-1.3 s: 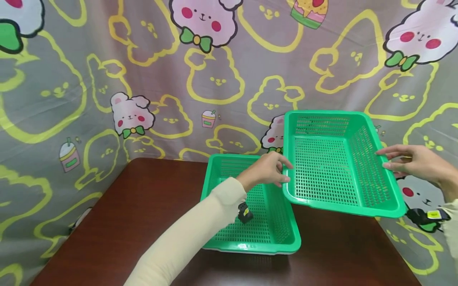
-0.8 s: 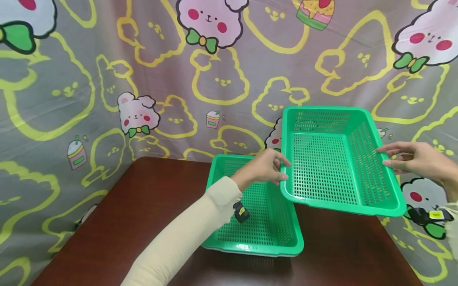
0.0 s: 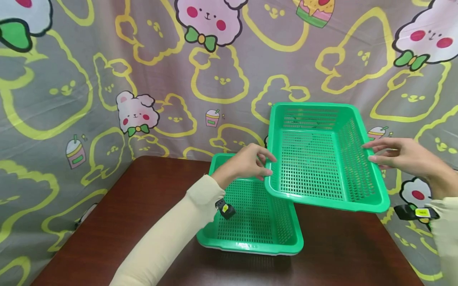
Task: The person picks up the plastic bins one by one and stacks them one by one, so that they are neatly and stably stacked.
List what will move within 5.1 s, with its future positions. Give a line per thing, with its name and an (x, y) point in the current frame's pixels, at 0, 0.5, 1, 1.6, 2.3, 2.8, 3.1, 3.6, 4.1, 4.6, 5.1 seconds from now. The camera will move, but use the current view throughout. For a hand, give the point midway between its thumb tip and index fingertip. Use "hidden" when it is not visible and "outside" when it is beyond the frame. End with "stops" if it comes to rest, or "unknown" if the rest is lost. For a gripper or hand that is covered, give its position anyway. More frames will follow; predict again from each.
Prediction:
green perforated plastic basket: (319, 159) (304, 159) (294, 161) (282, 162) (270, 163) (262, 166) (258, 169) (255, 175) (252, 179) (249, 184) (248, 188)
left hand: (274, 169) (260, 168) (251, 171) (238, 173) (225, 176) (216, 179) (212, 182) (208, 187) (206, 191) (204, 195) (203, 199)
right hand: (366, 153) (351, 154) (341, 156) (328, 156) (314, 157) (307, 161) (303, 164) (298, 170) (295, 176) (293, 180) (292, 184)

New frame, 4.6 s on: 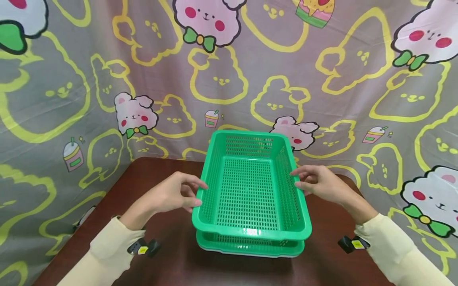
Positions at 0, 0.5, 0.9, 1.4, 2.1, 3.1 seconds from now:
green perforated plastic basket: (249, 185) (248, 189) (248, 193) (248, 197) (247, 200) (248, 203)
left hand: (203, 197) (203, 201) (204, 204) (205, 207) (205, 209) (206, 213)
right hand: (293, 181) (291, 185) (290, 188) (290, 192) (287, 196) (287, 200)

